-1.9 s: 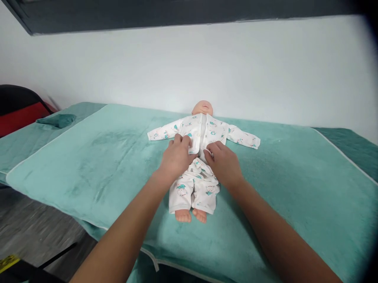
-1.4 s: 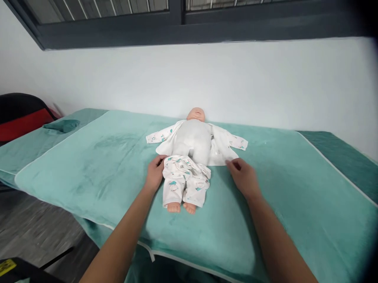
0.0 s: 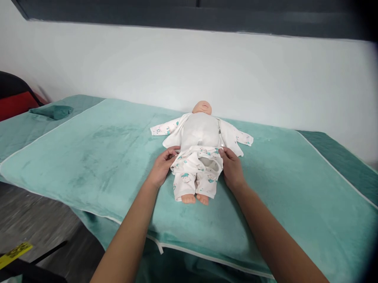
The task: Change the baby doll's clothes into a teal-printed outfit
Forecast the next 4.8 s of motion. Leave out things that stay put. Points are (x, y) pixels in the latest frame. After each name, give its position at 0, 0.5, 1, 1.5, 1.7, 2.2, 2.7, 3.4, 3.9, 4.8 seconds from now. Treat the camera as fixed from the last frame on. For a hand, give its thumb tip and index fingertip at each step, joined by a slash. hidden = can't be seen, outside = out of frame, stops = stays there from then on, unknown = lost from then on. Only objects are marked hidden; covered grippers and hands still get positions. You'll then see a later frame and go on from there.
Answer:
white teal-printed baby pants: (197, 171) (197, 163) (198, 161) (199, 160) (199, 160) (204, 159) (198, 156) (197, 158) stops
left hand: (181, 156)/(177, 158) (181, 139)/(177, 141) (185, 141)/(186, 141) (186, 143)/(183, 142) (186, 144)/(183, 142) (190, 135)/(190, 133) (189, 133)/(189, 134) unknown
right hand: (222, 150)/(217, 152) (216, 135)/(215, 139) (217, 138)/(219, 144) (215, 146)/(217, 145) (217, 145)/(220, 144) (220, 131)/(227, 133) (214, 139)/(212, 135) (213, 143)/(209, 139) (216, 140)/(215, 137) (218, 128)/(218, 133)

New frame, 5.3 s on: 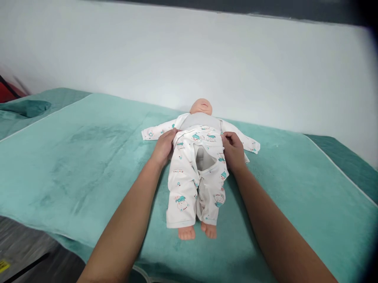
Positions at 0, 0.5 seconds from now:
left hand: (180, 130)/(182, 135) (181, 127)/(177, 129)
right hand: (221, 136)/(221, 137) (218, 127)/(220, 131)

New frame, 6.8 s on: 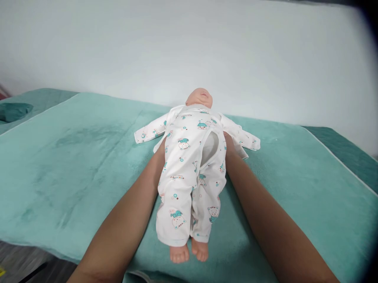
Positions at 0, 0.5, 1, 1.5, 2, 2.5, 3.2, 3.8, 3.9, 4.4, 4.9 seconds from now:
baby doll: hidden (196, 134) (195, 139) stops
white teal-printed baby pants: hidden (194, 171) (192, 172) (193, 174) (190, 173) (192, 172) (195, 181) (195, 185) (194, 183) (191, 185) (192, 186)

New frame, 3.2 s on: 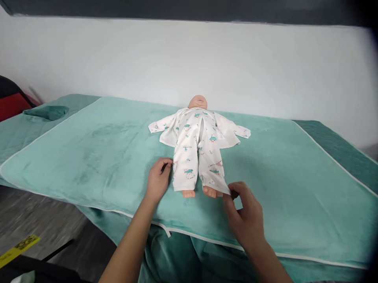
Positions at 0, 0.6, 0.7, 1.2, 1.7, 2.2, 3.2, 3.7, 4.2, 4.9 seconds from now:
left hand: (170, 164)/(174, 164) (170, 163)/(174, 164) (169, 164)/(174, 164) (169, 163)/(173, 164) (169, 163)/(174, 164) (169, 163)/(174, 164) (187, 144)/(189, 139) unknown
right hand: (226, 195)/(226, 193) (219, 188)/(216, 183) (221, 192)/(217, 187) (202, 195)/(197, 187) (197, 189)/(194, 189) (213, 203)/(210, 199) (207, 147)/(202, 141) (208, 156)/(202, 151) (211, 158)/(202, 156) (230, 143)/(233, 145)

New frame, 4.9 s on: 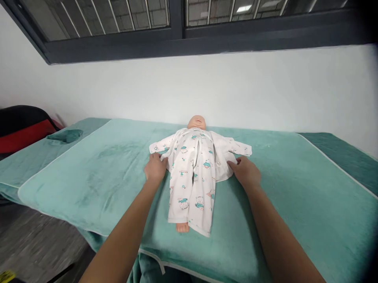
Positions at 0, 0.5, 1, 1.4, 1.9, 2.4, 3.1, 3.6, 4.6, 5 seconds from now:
left hand: (165, 158)/(162, 158) (158, 156)/(154, 157) (159, 153)/(160, 152) (191, 162)/(197, 159) (186, 166)/(195, 160) (171, 172)/(174, 170) (163, 155)/(160, 145) (150, 150)/(152, 141) (192, 126)/(193, 129) (194, 128)/(194, 131)
right hand: (231, 162)/(235, 163) (220, 145)/(216, 146) (207, 138)/(211, 148) (196, 144)/(193, 138) (187, 131)/(191, 131) (191, 132)/(192, 132) (200, 130)/(201, 130) (199, 131)/(199, 131) (196, 130)/(201, 135) (200, 130)/(202, 134)

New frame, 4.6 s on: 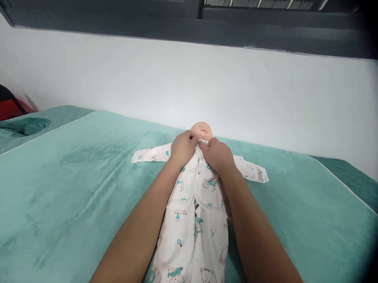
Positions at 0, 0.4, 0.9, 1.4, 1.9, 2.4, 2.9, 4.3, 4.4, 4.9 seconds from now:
left hand: (197, 136)/(197, 140) (200, 140)/(199, 144) (201, 135)/(201, 137) (202, 137)/(202, 139) (204, 138)/(203, 139) (205, 137)/(205, 137) (204, 141)/(203, 134) (199, 151)/(197, 154) (199, 149)/(197, 151) (204, 152)/(201, 153)
right hand: (201, 142)/(206, 148) (206, 142)/(209, 149) (213, 145)/(210, 145) (210, 143)/(206, 140) (206, 144)/(204, 141) (203, 147)/(203, 142) (201, 147)/(204, 139) (211, 153)/(209, 152) (209, 152)/(207, 151) (207, 155)/(205, 154)

